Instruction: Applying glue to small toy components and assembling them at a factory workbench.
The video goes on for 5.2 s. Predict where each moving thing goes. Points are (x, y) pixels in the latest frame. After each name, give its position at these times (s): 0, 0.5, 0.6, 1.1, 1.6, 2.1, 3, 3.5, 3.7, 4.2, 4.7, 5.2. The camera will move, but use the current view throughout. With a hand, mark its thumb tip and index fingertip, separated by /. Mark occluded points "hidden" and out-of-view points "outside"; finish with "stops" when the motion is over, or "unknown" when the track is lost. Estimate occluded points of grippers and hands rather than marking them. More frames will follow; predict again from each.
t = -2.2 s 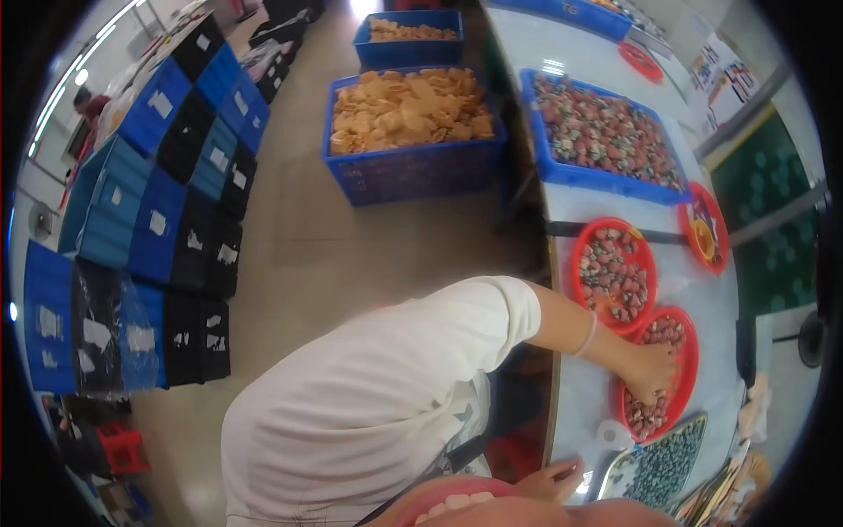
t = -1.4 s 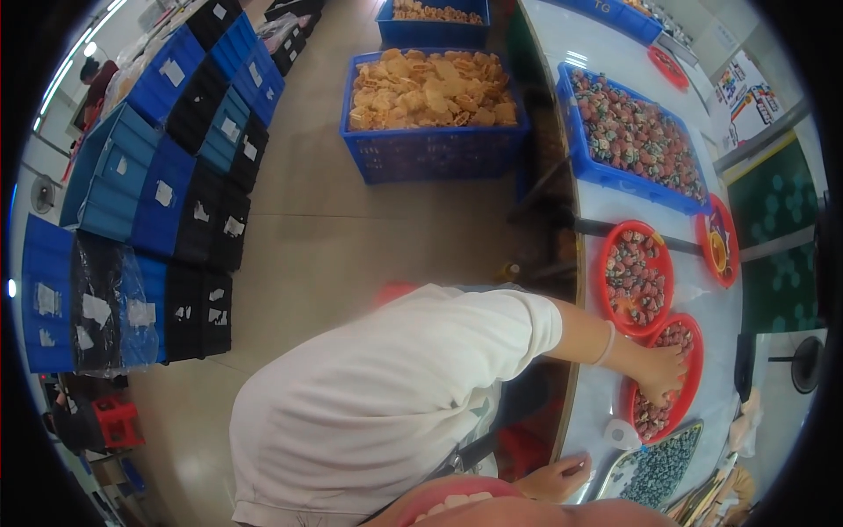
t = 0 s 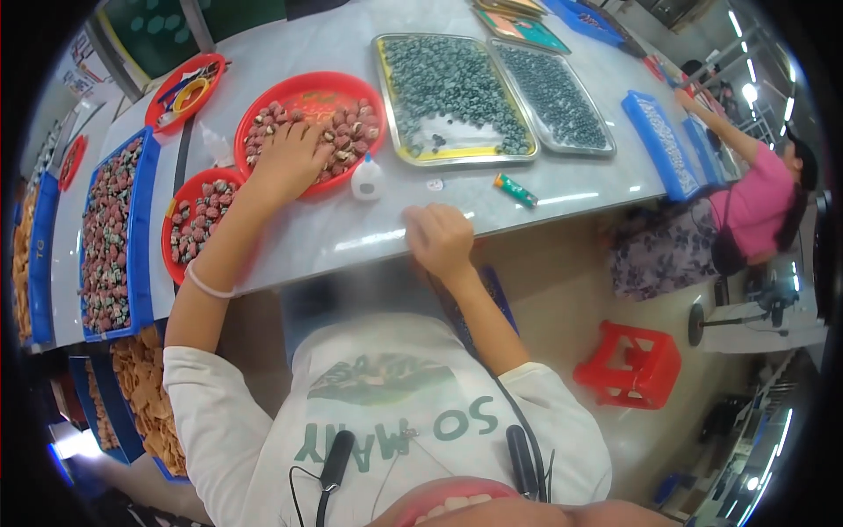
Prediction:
white glue bottle with blue needle tip: (367, 180) (367, 180) (367, 180) (367, 180) (367, 180) (367, 180) (367, 180) (367, 180) (362, 189) (399, 180) (407, 170) (383, 173)
toy figure head with pink cap: hidden hidden hidden hidden hidden hidden (321, 240) (340, 228) (339, 222) (330, 211) stops
left hand: (322, 148)/(318, 128) (315, 188)/(321, 147) (314, 184)/(320, 147) (306, 178)/(313, 153) (309, 173)/(329, 142) (307, 168)/(322, 150) (325, 246)/(315, 231) (339, 234)/(336, 218) (337, 224)/(336, 215) (321, 208)/(335, 204) (326, 221)/(337, 204) (327, 223)/(339, 205)
right hand: (415, 221)/(415, 216) (408, 234)/(407, 222) (407, 236)/(405, 222) (408, 239)/(404, 223) (408, 234)/(407, 219) (411, 228)/(414, 218) (410, 234)/(411, 224) (386, 208)/(397, 169) (374, 209)/(375, 178) (415, 184)/(415, 169) (424, 160)/(430, 149) (407, 188)/(413, 150)

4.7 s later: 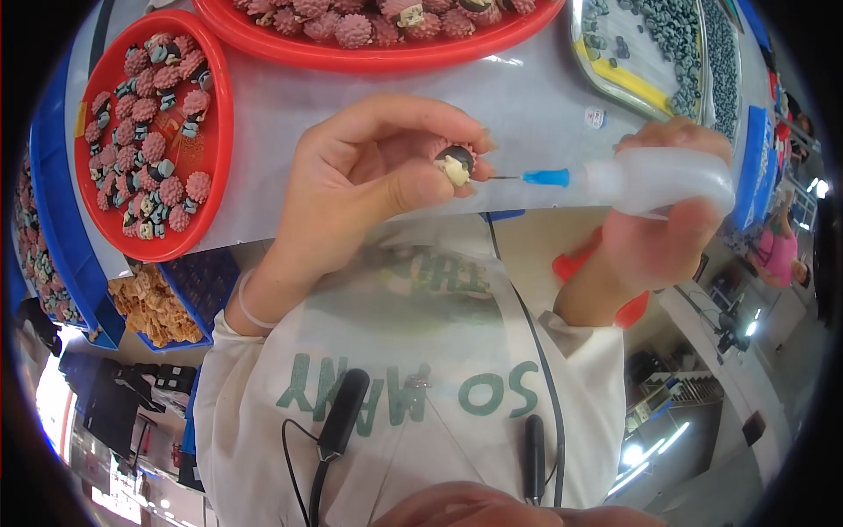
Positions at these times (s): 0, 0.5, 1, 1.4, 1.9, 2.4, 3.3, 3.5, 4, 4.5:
white glue bottle with blue needle tip: (659, 182) (659, 222) (664, 232) (649, 231) (638, 246) (667, 169) (571, 112) stops
toy figure head with pink cap: (454, 162) (453, 164) (454, 165) (454, 167) (454, 168) (454, 169) (448, 168) (458, 169) (323, 247) hidden
right hand: (702, 219)/(675, 127) (673, 293)/(699, 176) (653, 308)/(716, 204) (619, 313)/(700, 222) (582, 300)/(650, 220) (666, 200)/(699, 156) (659, 151)/(678, 137) (649, 152)/(663, 139) (628, 164)/(637, 151) (594, 144)/(601, 134)

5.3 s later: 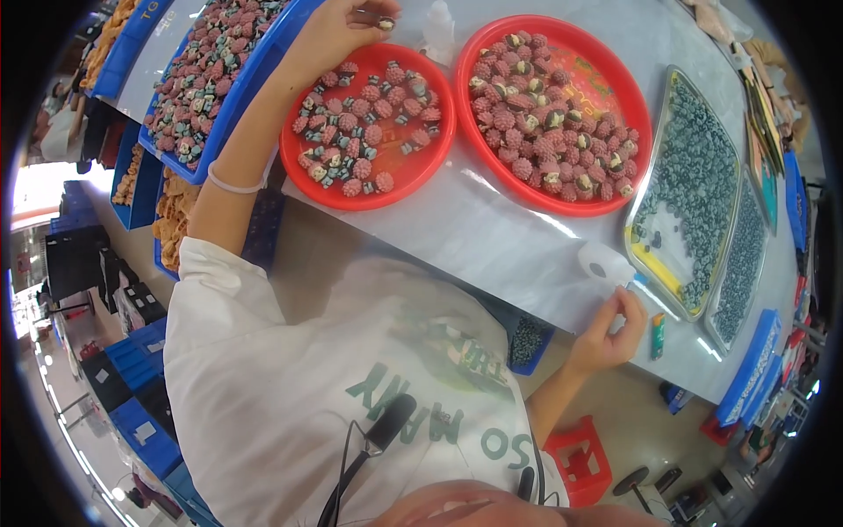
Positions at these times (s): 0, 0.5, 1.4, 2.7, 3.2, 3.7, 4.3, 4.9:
toy figure head with pink cap: (385, 21) (404, 25) (368, 37) (283, 191) (297, 140) hidden hidden (569, 186)
left hand: (385, 31)/(396, 11) (400, 30)/(407, 12) (367, 44)/(369, 11) (285, 207)/(269, 176) (290, 155)/(287, 120) outside (543, 44)/(563, 29) (552, 182)/(566, 166)
right hand: (618, 299)/(623, 289) (619, 298)/(623, 290) (617, 298)/(622, 288) (623, 292)/(629, 282) (620, 293)/(626, 285) (615, 298)/(619, 291) (606, 301)/(613, 293) (610, 282)/(629, 266)

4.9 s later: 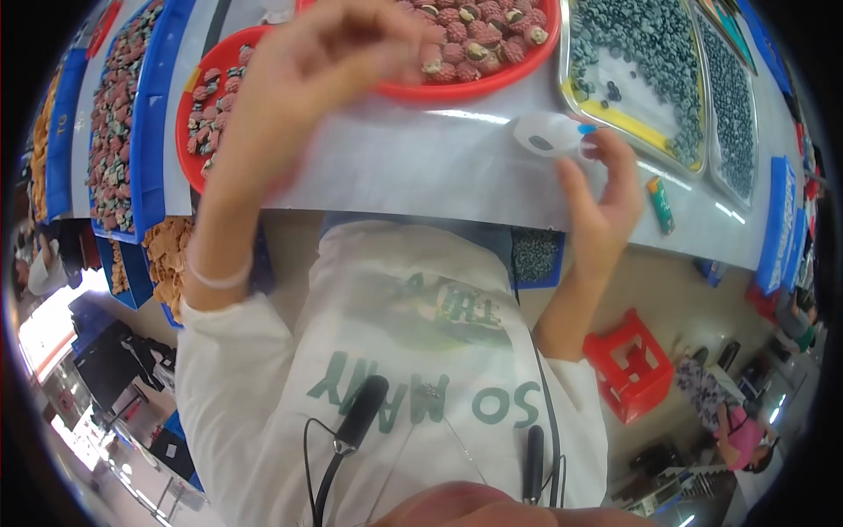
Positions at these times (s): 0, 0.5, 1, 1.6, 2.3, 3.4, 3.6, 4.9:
white glue bottle with blue needle tip: (548, 134) (583, 156) (582, 148) (539, 151) (558, 117) (512, 110) stops
toy figure head with pink cap: (428, 57) (439, 161) (447, 158) (451, 163) (445, 163) (448, 165) (448, 164) (459, 174)
small grey-blue toy body: hidden hidden hidden hidden hidden (641, 99) (629, 126) (490, 190)
left hand: (399, 62)/(414, 38) (437, 178)/(448, 138) (432, 151)/(454, 127) (434, 159)/(458, 134) (432, 153)/(449, 136) (437, 158)/(458, 141) (436, 158)/(457, 139) (445, 166)/(455, 144)
right hand: (571, 156)/(587, 130) (596, 180)/(588, 140) (612, 183)/(619, 129) (525, 230)/(592, 136) (562, 153)/(604, 114) (662, 117)/(659, 95) (653, 148)/(652, 122) (480, 184)/(494, 163)

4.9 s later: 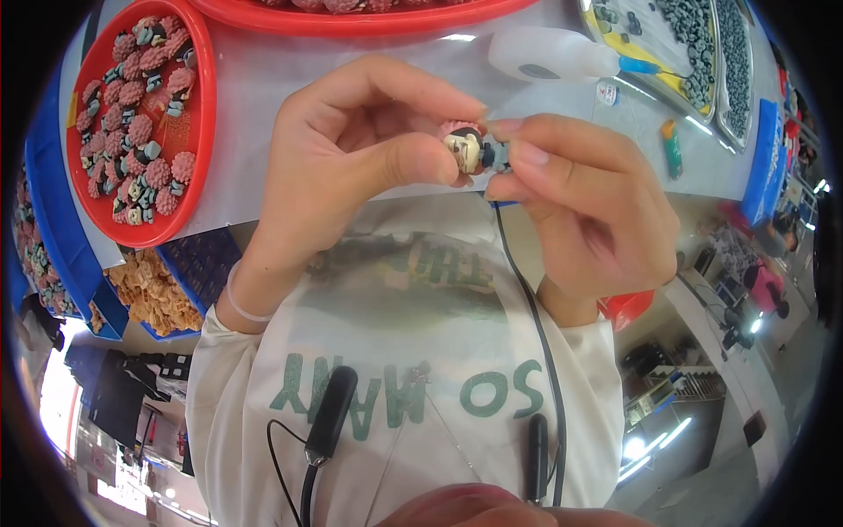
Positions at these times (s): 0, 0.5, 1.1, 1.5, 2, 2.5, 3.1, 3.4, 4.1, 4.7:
white glue bottle with blue needle tip: (551, 55) (551, 55) (551, 55) (551, 55) (551, 55) (551, 55) (630, 128) (669, 161) (662, 145) (650, 154)
toy figure head with pink cap: (462, 148) (458, 144) (265, 122) (186, 127) stops
small grey-blue toy body: (497, 155) (486, 149) (294, 130) (193, 138) stops
toy figure head with pink cap: hidden hidden hidden hidden hidden hidden (439, 138) (438, 118) (397, 99) (425, 111)
left hand: (463, 162)/(450, 100) (460, 169)/(444, 104) (170, 157)/(163, 110) (145, 132)/(141, 91) outside outside (444, 156)/(442, 100) (432, 134)/(439, 83) (415, 122)/(434, 59) (420, 131)/(427, 66)
right hand: (500, 165)/(534, 145) (488, 159)/(514, 144) (516, 171)/(531, 131) (526, 154)/(535, 129) (579, 147)/(589, 128) (567, 88)/(604, 49) (664, 144)/(610, 77) (686, 200)/(681, 107) (706, 189)/(687, 96) (679, 207)/(678, 105)

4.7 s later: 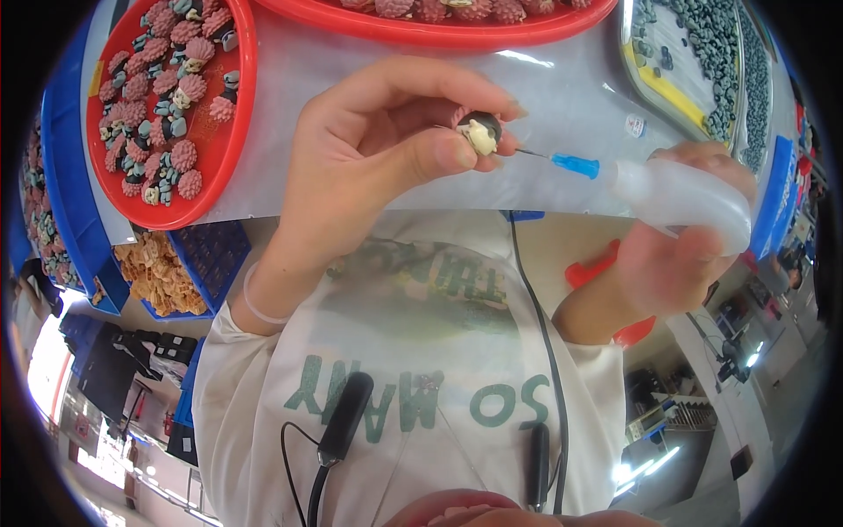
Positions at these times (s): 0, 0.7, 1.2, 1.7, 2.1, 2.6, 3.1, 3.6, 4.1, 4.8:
white glue bottle with blue needle tip: (681, 202) (665, 239) (662, 252) (655, 141) (688, 199) (676, 229) (675, 261) (582, 75) stops
toy figure head with pink cap: (478, 132) (481, 142) (481, 143) (481, 144) (486, 144) (482, 145) (483, 148) (483, 152) (490, 154) (493, 164)
left hand: (476, 153)/(481, 85) (479, 162)/(491, 103) unknown
right hand: (696, 246)/(704, 149) (630, 293)/(710, 204) (613, 320)/(703, 211) (645, 162)/(693, 126) (694, 247)/(719, 151) (680, 288)/(732, 185) (696, 271)/(732, 190) (570, 105)/(616, 66) (655, 29)/(659, 12) (715, 124)/(726, 96)

